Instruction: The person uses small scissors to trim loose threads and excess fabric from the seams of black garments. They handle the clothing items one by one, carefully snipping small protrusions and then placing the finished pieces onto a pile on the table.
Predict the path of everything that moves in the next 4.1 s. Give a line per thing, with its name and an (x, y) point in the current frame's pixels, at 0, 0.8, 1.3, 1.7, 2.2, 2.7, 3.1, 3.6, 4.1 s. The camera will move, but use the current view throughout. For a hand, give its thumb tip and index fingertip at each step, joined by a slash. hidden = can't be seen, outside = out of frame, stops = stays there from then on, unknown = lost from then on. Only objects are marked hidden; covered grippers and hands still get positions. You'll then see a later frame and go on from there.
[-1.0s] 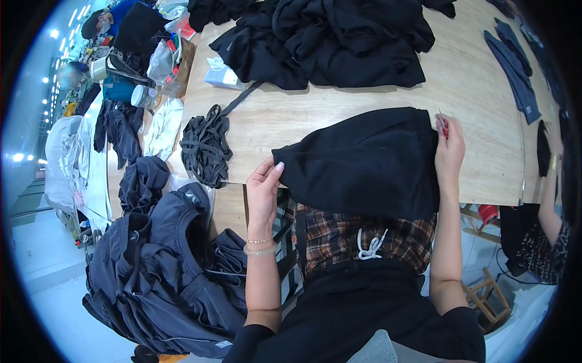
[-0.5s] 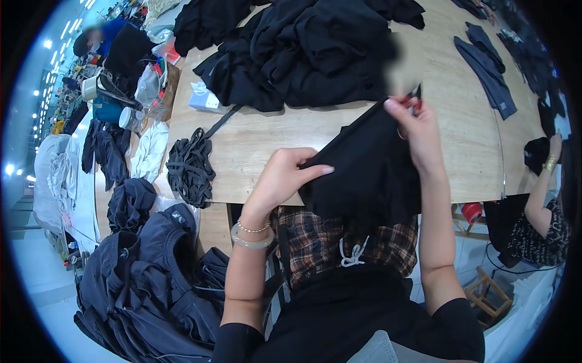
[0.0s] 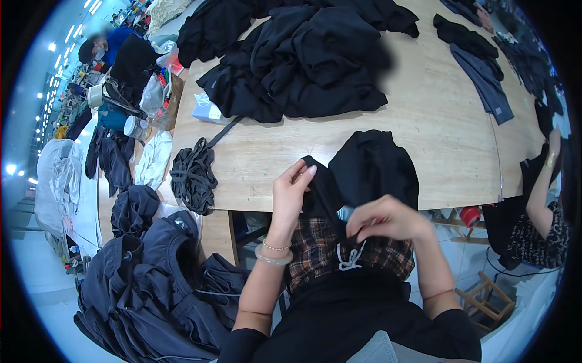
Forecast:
black garment: (368, 177) (369, 177) (363, 177) (359, 178) (359, 177) (355, 181) (357, 179) stops
small red thread snips: hidden hidden hidden (382, 189) (368, 198) (374, 188) (383, 179) (374, 191) (365, 196)
left hand: (310, 167)/(307, 165) (340, 216)/(343, 208) (326, 201)/(335, 204) (319, 199)/(325, 198) (323, 197)/(329, 201) (324, 197)/(330, 200) (323, 197)/(328, 200) (319, 192)/(326, 195) (326, 193)/(332, 197)
right hand: (359, 236)/(357, 230) (347, 209)/(348, 200) (360, 196)/(364, 191) (362, 201)/(365, 196) (363, 210)/(370, 193) (352, 206)/(360, 183) (362, 180)/(364, 178) (358, 198)/(357, 190) (361, 209)/(372, 190)

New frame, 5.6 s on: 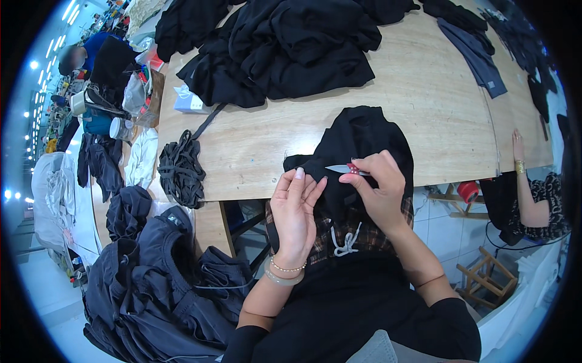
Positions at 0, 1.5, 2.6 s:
black garment: (353, 148) (364, 140) (360, 135)
small red thread snips: (348, 169) (350, 151) (362, 163)
left hand: (297, 172)/(302, 172) (318, 170)/(319, 162) (330, 168)/(326, 156)
right hand: (341, 177)/(355, 163) (347, 162)/(343, 164) (336, 161)/(344, 165)

